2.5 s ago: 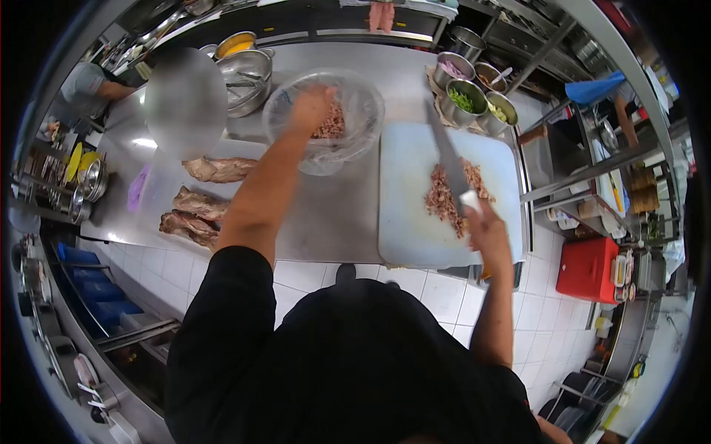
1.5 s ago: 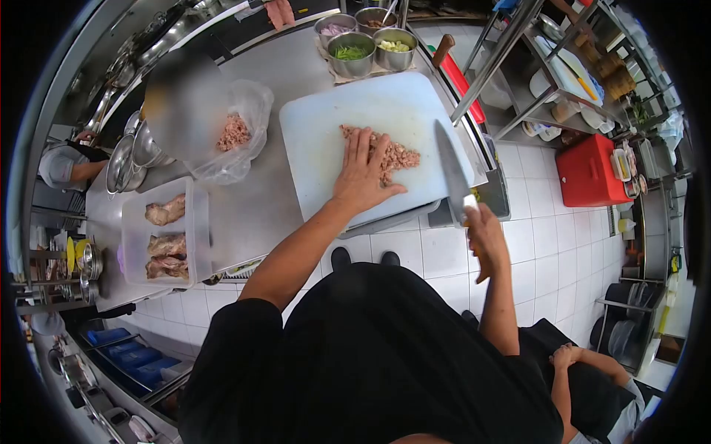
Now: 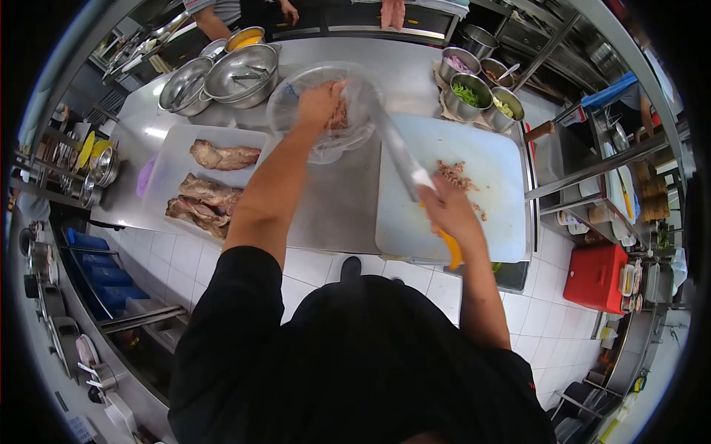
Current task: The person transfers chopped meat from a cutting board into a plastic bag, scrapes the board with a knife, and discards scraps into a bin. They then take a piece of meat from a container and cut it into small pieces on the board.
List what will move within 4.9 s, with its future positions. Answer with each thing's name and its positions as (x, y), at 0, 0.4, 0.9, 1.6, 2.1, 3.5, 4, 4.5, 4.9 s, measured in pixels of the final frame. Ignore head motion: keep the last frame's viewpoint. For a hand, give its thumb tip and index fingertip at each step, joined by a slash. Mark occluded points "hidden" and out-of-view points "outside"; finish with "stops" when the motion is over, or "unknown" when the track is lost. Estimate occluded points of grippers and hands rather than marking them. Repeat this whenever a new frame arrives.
large knife with yellow handle: (409, 166) (498, 181) (510, 237) (480, 241) (440, 227) (449, 248) (445, 240) (441, 199) (477, 193)
pile of chopped meat: (455, 181) (455, 181) (455, 181) (462, 207) (429, 186) (323, 111) stops
left hand: (342, 88)/(337, 87) (359, 98)/(356, 79) (365, 166)/(367, 163) (473, 220)/(470, 190) (444, 182)/(445, 168) (361, 128)/(362, 115) (300, 189)/(307, 182) (310, 190)/(313, 184) (314, 189)/(316, 182)
right hand: (421, 190)/(425, 192) (504, 205)/(509, 191) (521, 260)/(520, 247) (485, 263)/(487, 246) (436, 245)/(443, 229) (460, 268)/(464, 253) (462, 258)/(465, 239) (459, 209)/(455, 196) (488, 204)/(486, 189)

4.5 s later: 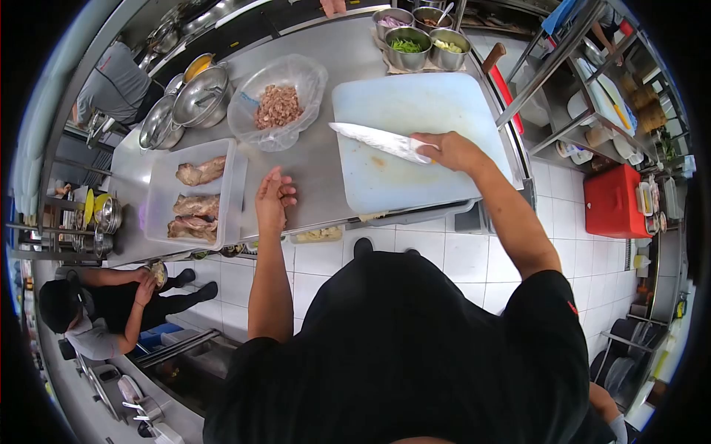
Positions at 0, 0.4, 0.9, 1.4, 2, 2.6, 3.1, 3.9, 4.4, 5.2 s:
large knife with yellow handle: (402, 147) (442, 132) (424, 139) (423, 168) (489, 127) (421, 191) (412, 194) (509, 229) (529, 234) (556, 265)
left hand: (275, 174)/(280, 169) (280, 172)/(282, 166) (282, 173)/(282, 168) (282, 173)/(283, 168) (281, 172)/(282, 169) (304, 170)/(301, 163) (312, 216)/(318, 205) (314, 192)/(320, 181) (412, 137)/(409, 132) (413, 137)/(405, 132)
right hand: (422, 150)/(417, 140) (456, 139)/(450, 126) (442, 137)/(436, 127) (447, 166)/(440, 154) (501, 139)/(500, 133) (444, 203)/(448, 186) (428, 214)/(435, 201) (511, 254)/(507, 241) (525, 244)/(532, 234) (562, 285)/(562, 278)

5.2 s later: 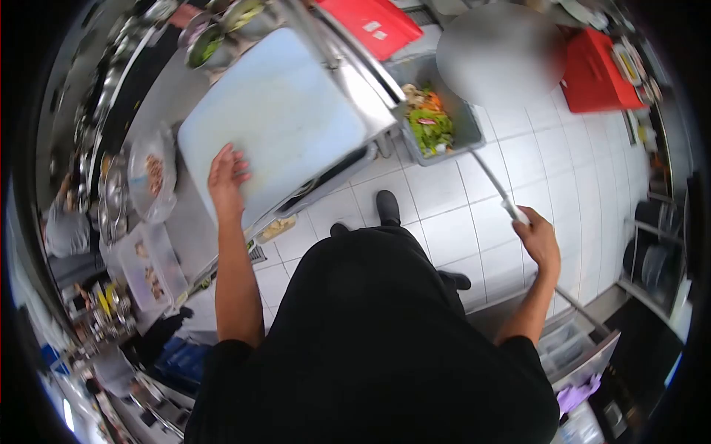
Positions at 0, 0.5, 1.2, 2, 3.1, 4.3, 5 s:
large knife with yellow handle: (502, 194) (238, 118) (237, 134) (230, 140) (253, 115) (236, 120) (318, 143)
long strip of cooked meat: (141, 251) (141, 251) (141, 251) (141, 251) (141, 251) (97, 278) (235, 139)
left hand: (226, 155)/(229, 146) (194, 201)/(195, 188) (229, 144)/(233, 131) (237, 133)/(240, 126) (141, 276)/(138, 268) (85, 303)/(82, 287) (195, 151)/(208, 149)
right hand: (515, 222)/(519, 209) (257, 127)/(270, 117) (254, 142)/(255, 123) (230, 137)/(249, 122) (269, 123)/(278, 108) (250, 136)/(262, 124) (336, 174)/(351, 164)

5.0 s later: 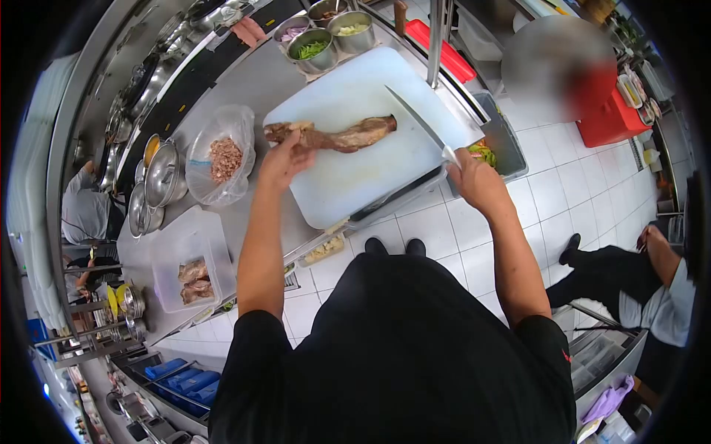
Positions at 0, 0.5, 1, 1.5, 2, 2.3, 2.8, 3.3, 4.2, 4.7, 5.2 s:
large knife with yellow handle: (437, 140) (430, 141) (434, 158) (432, 132) (463, 160) (466, 161) (466, 160) (458, 165) (438, 157) (431, 154) (426, 171)
small dark meat scraps: hidden hidden hidden (384, 112) (393, 109) (415, 90) hidden hidden hidden hidden hidden
left hand: (297, 133)/(304, 138) (384, 132)/(378, 122) (386, 136)/(381, 126) (381, 137)/(379, 127) (404, 125)/(397, 115) (425, 100)/(416, 97) (481, 76)/(477, 66) (371, 153)/(374, 123) (391, 137)/(388, 127) stops
right hand: (451, 167)/(461, 160) (450, 167)/(457, 157) (465, 187)/(468, 182) (446, 159)/(456, 154) (472, 192)/(481, 191) (471, 193)/(479, 192) (475, 193)/(479, 190) (465, 187)/(465, 192) (445, 170)/(447, 182) (436, 165)/(436, 177) (436, 182)/(431, 194)

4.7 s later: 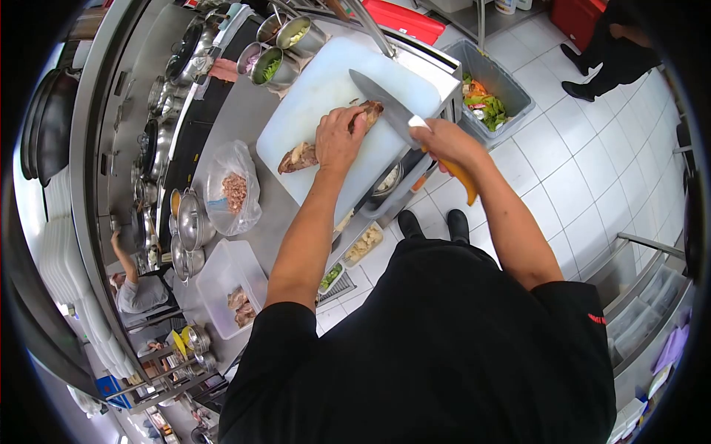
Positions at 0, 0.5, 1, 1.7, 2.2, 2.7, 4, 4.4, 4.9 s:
large knife with yellow handle: (404, 121) (406, 139) (411, 158) (405, 158) (381, 152) (365, 156) (437, 147) (448, 148) (442, 138)
left hand: (362, 118)/(359, 111) (360, 117)/(357, 114) (355, 115)/(349, 119) (338, 126)/(335, 128) (339, 124)/(336, 126) (338, 124)/(335, 127) (328, 145)/(329, 119) (347, 149)/(348, 147) (358, 115)/(352, 107)
right hand: (412, 130)/(421, 142) (417, 147)/(422, 160) (422, 167)/(429, 180) (417, 167)/(425, 177) (391, 160)/(405, 172) (379, 166)/(390, 167) (449, 159)/(463, 172) (463, 161)/(475, 177) (455, 150)/(464, 164)

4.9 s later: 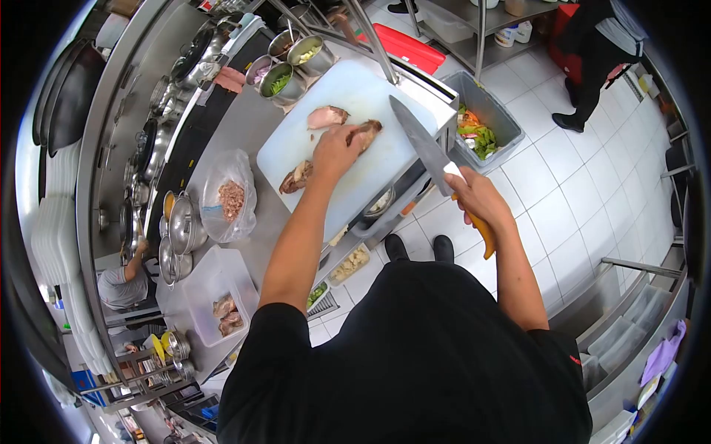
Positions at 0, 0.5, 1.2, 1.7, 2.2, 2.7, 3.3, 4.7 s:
large knife with yellow handle: (437, 162) (399, 132) (397, 145) (392, 157) (408, 185) (404, 195) (396, 195) (372, 167)
left hand: (360, 136)/(354, 129) (366, 138)/(360, 132) (364, 139)/(359, 137) (353, 148)/(351, 147) (346, 150)/(345, 149) (346, 149)/(342, 149) (344, 145)/(340, 148) (315, 131)/(312, 120)
right hand: (449, 173)/(455, 188) (407, 141)/(417, 154) (406, 159)/(414, 171) (399, 162)/(409, 173) (417, 197)/(426, 210) (414, 204)/(424, 214) (407, 202)/(417, 210) (385, 176)/(398, 186)

